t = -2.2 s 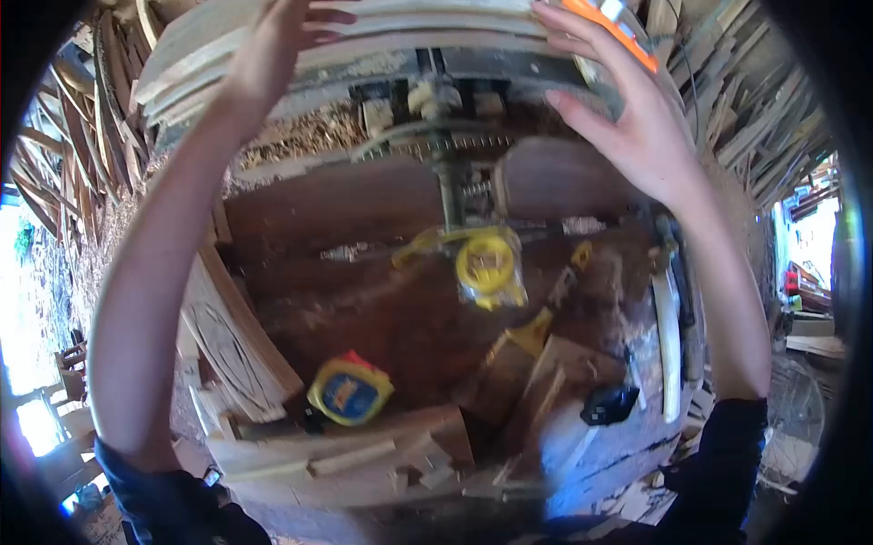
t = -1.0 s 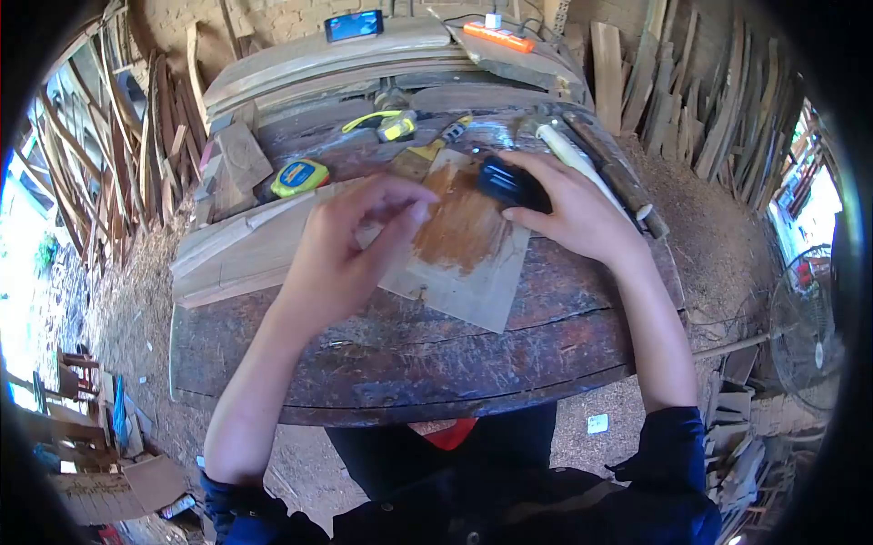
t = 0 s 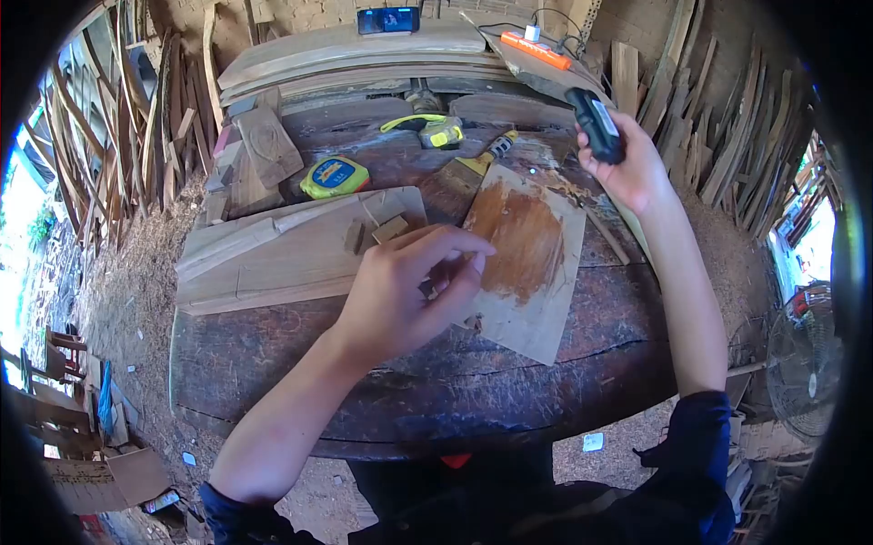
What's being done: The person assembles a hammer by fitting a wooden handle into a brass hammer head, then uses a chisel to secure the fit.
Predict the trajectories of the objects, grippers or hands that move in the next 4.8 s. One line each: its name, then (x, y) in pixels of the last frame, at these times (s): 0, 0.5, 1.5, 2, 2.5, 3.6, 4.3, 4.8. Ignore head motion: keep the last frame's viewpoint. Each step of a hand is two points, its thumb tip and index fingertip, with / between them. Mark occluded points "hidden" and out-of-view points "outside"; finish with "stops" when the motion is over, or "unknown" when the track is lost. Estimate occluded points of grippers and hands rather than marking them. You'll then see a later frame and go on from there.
small black plastic case with label: (596, 125) (512, 84) (501, 106) stops
wide chisel with brown wooden handle: (649, 213) (649, 213) (649, 213) (649, 213) (649, 213) (649, 213) (636, 203) (650, 189)
left hand: (471, 265)/(482, 252) (468, 278)/(484, 255) (455, 256)/(466, 235) (321, 166)/(329, 147) (394, 231)/(363, 193) (404, 231)/(397, 204) (397, 217)/(393, 209) (400, 211)/(410, 189)
right hand: (608, 106)/(585, 111) (504, 97)/(511, 78) (516, 122)/(501, 100) (561, 224)/(549, 202) (584, 214)/(576, 194) (676, 176)/(673, 174) (663, 230)/(671, 216) (658, 214)/(664, 201)

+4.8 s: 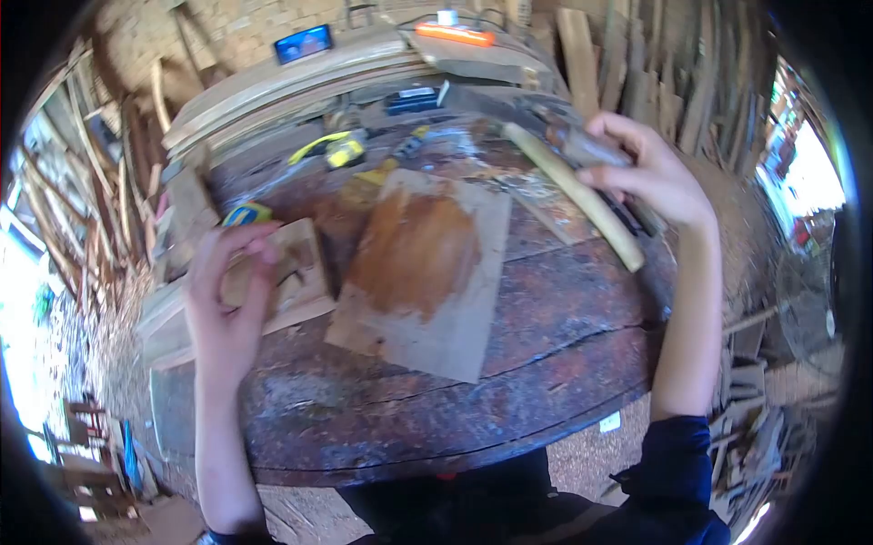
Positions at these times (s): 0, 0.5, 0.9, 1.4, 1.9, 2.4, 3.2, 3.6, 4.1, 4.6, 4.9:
wide chisel with brown wooden handle: (587, 150) (482, 243) (612, 76) (399, 301) (393, 327) (414, 352) stops
brass claw hammer with pale wooden handle: (569, 180) (569, 180) (569, 180) (569, 180) (569, 180) (569, 180) (569, 180) (568, 178) (566, 146) (591, 77) (599, 93)
left hand: (264, 257)/(267, 234) (303, 292)/(313, 279) (301, 291)/(308, 269) (405, 292)/(434, 220) (377, 343)/(420, 286) (410, 374)/(453, 328) (408, 374)/(452, 328) (407, 371)/(453, 328) (406, 375)/(452, 329) (410, 379)/(454, 340) (417, 379)/(451, 340)
right hand: (584, 179)/(590, 161) (536, 286)/(509, 235) (617, 108)/(601, 110) (455, 312)/(420, 281) (622, 197)/(624, 189) (614, 204)/(615, 196) (605, 198)/(613, 193) (570, 198)/(595, 184) (590, 174)/(607, 148) (616, 81)/(582, 122) (590, 97)/(579, 122)

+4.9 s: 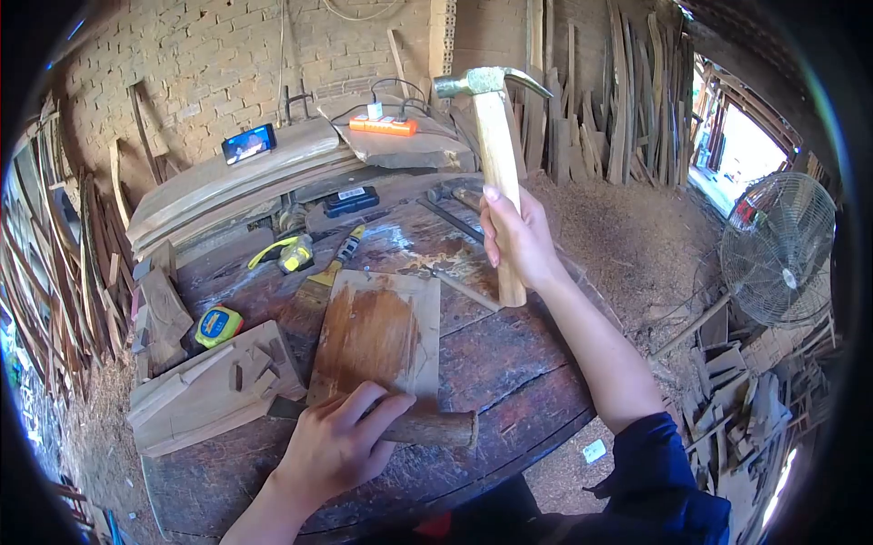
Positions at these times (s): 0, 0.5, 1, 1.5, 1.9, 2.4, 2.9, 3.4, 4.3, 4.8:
wide chisel with brown wooden handle: (379, 422) (381, 422) (376, 419) (368, 421) (369, 420) (370, 420) (368, 421) (363, 422) (363, 424) (350, 395)
brass claw hammer with pale wooden handle: (499, 177) (527, 182) (547, 196) (556, 206) (554, 208) (551, 209) (550, 210) (550, 208) (541, 260) (474, 340)
left hand: (384, 439)/(405, 404) (382, 438)/(411, 401) (376, 438)/(407, 401) (379, 436)/(403, 401) (379, 436)/(403, 400) (378, 435)/(402, 402) (381, 435)/(401, 400) (384, 432)/(395, 403) (379, 431)/(395, 401) (382, 414)/(381, 359)
right hand: (488, 188)/(484, 208) (515, 171)/(507, 180) (566, 147)/(550, 134) (606, 137)/(540, 132) (603, 135)/(545, 136) (594, 134)/(539, 133) (590, 140)/(541, 137) (582, 142)/(533, 125) (567, 155)/(524, 164) (433, 245)/(393, 283)

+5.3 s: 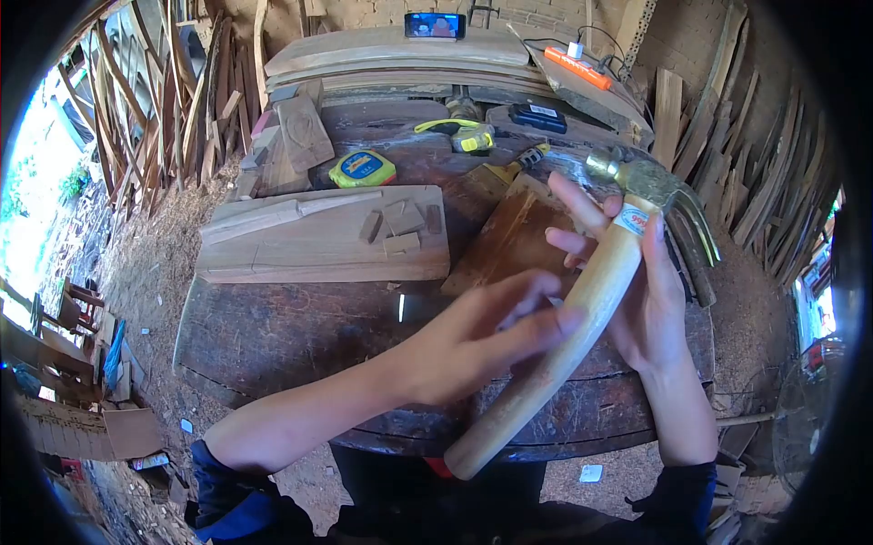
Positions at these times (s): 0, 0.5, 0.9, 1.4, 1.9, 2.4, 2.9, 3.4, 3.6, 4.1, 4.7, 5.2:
brass claw hammer with pale wooden handle: (580, 311) (552, 303) (553, 309) (553, 314) (552, 314) (552, 317) (557, 310) (557, 309) (554, 309) (546, 307) (549, 301) (548, 297)
left hand: (573, 319)/(568, 320) (568, 348)/(557, 313) (570, 365)/(562, 323) (569, 366)/(557, 327) (560, 375)/(561, 323) (562, 370)/(561, 324) (564, 380)/(560, 303) (574, 371)/(556, 313) (573, 354)/(550, 316) (560, 294)/(557, 307) (554, 291)/(564, 303) (555, 289)/(563, 291)
right hand: (672, 207)/(604, 203) (641, 208)/(577, 206) (644, 211)/(642, 154) (628, 227)/(625, 196) (633, 223)/(635, 202) (630, 219)/(628, 202) (631, 218)/(640, 216) (627, 219)/(623, 209) (626, 220)/(629, 202) (621, 225)/(624, 201) (625, 229)/(626, 217) (627, 229)/(627, 204)

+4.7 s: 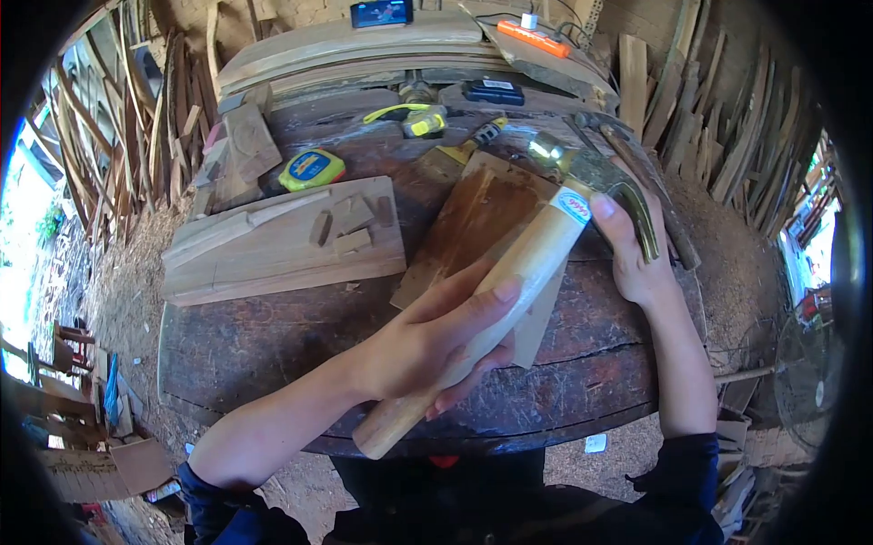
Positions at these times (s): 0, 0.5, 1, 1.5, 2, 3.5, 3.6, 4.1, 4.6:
brass claw hammer with pale wooden handle: (511, 286) (510, 282) (515, 274) (523, 278) (526, 288) (626, 174) (628, 163) (579, 148) (503, 149)
left hand: (511, 277)/(529, 285) (511, 276)/(528, 273) (506, 274)/(526, 307) (530, 285)/(529, 311) (531, 292)/(526, 311) outside/(617, 45) (664, 0)/(621, 56) (640, 30)/(600, 74) outside/(528, 51)
right hand: (589, 198)/(590, 185) (590, 199)/(591, 170) (579, 216)/(599, 177) (582, 213)/(609, 171) (586, 199)/(608, 180) (576, 208)/(567, 191) (619, 170)/(591, 169) (659, 171)/(674, 166) (652, 177)/(668, 173)

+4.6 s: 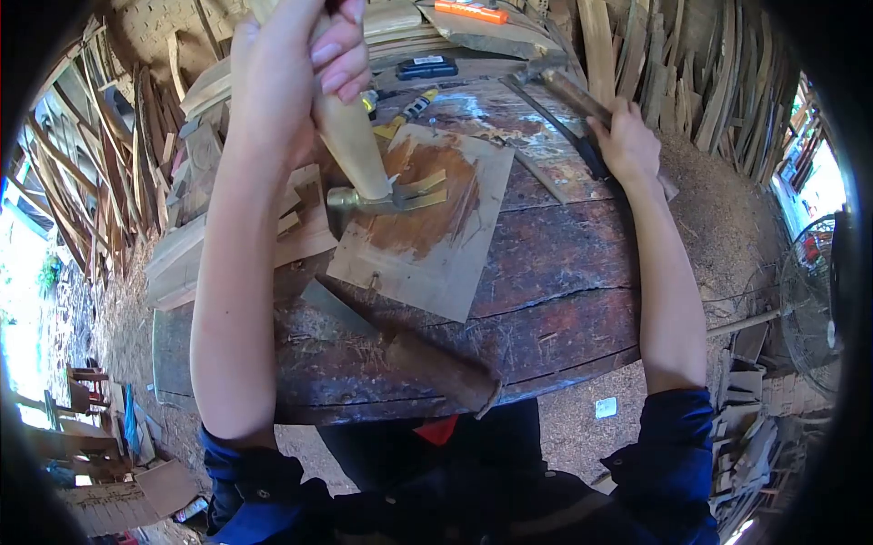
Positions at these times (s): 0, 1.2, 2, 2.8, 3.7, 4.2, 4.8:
brass claw hammer with pale wooden handle: (334, 109) (331, 122) (630, 198) (598, 200) stops
dark steel claw hammer with brown handle: (593, 109) (561, 127) (654, 109) (649, 225) (642, 247) (648, 239) (637, 251)
left hand: outside/(329, 26) outside/(306, 27) (695, 81)/(661, 120) (676, 85)/(660, 121) (673, 77)/(656, 117) (679, 77)/(666, 121) (672, 73)/(656, 116)
right hand: (596, 118)/(614, 111) (554, 143)/(573, 122) (649, 107)/(660, 92) (659, 249)/(675, 229) (651, 264)/(671, 240) (657, 261)/(680, 241) (641, 277)/(661, 247)

